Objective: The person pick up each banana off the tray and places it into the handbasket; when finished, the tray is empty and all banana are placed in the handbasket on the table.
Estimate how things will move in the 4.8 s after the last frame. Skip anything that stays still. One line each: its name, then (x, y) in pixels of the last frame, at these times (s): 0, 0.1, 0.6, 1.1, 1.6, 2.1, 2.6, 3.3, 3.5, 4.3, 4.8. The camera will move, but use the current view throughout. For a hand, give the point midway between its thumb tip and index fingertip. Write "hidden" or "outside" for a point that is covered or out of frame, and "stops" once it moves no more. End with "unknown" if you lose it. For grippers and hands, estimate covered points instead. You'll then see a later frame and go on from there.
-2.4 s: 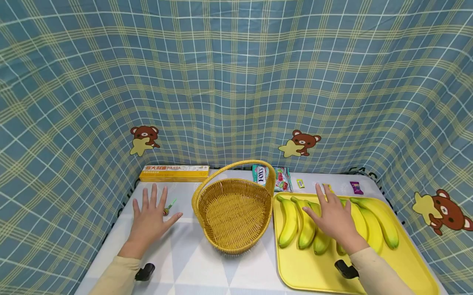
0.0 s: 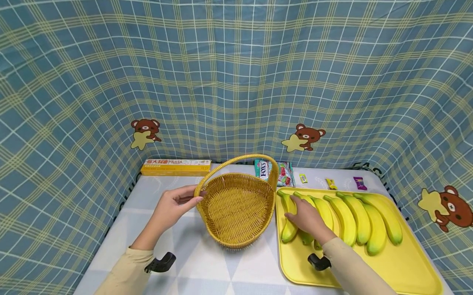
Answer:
yellow banana: (290, 215) (290, 215) (292, 216) (296, 217) (299, 219) (278, 211) (252, 206) (230, 217) stops
right hand: (287, 206) (286, 206) (286, 206) (289, 206) (289, 205) (267, 198) (240, 194) (220, 207) (219, 208) (227, 206) (252, 204)

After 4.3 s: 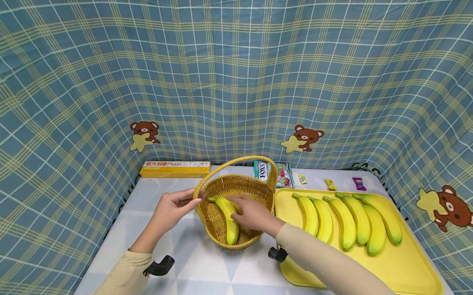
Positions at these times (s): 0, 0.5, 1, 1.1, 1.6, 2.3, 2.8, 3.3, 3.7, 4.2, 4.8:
yellow banana: (310, 216) (310, 216) (310, 216) (310, 216) (312, 220) (305, 220) (309, 215) (306, 210) (296, 212) (268, 206) (246, 202)
right hand: (227, 207) (251, 205) (284, 205) (290, 205) (302, 209) (297, 213) (301, 206) (297, 201) (287, 204) (259, 198) (238, 196)

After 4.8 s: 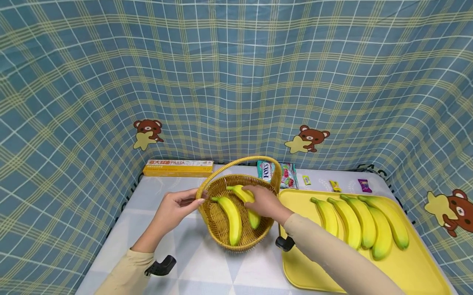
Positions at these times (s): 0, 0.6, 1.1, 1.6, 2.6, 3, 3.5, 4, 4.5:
yellow banana: (250, 204) (245, 214) stops
right hand: (241, 196) (236, 205) (236, 205) (242, 205) (300, 206) (322, 210) (318, 215) (318, 216) (313, 212)

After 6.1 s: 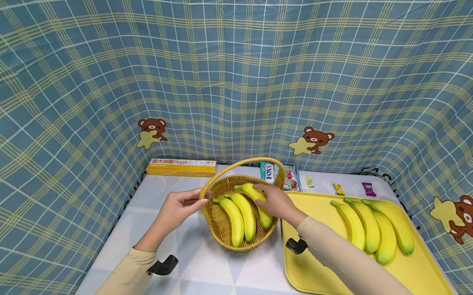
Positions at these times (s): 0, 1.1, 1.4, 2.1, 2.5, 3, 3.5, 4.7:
yellow banana: (356, 225) (356, 225) (356, 225) (356, 225) (356, 225) (353, 227) (349, 228) (338, 228)
right hand: (252, 194) (250, 201) (253, 200) (279, 202) (305, 209) (338, 214) (342, 220) (333, 222)

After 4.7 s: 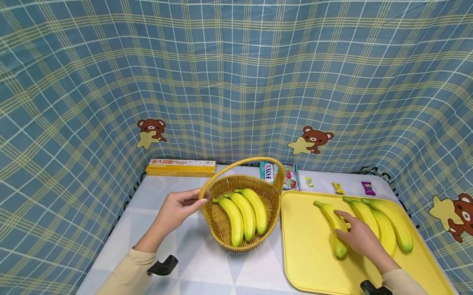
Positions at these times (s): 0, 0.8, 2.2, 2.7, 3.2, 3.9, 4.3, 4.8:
yellow banana: (338, 228) (315, 225) (239, 212) (233, 216) stops
right hand: (333, 221) (307, 218) (230, 205) (224, 209) (223, 209) (238, 210) (260, 210) (296, 211)

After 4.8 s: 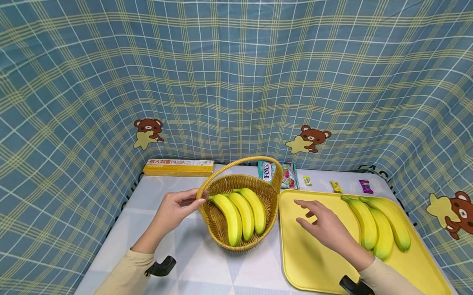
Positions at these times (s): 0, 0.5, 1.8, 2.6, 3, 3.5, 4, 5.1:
yellow banana: (367, 221) (367, 221) (344, 225) (337, 223) (322, 224) (291, 225) (262, 210) (240, 212)
right hand: (294, 210) (334, 210) (340, 218) (333, 216) (317, 214) (290, 210) (259, 200) (235, 204)

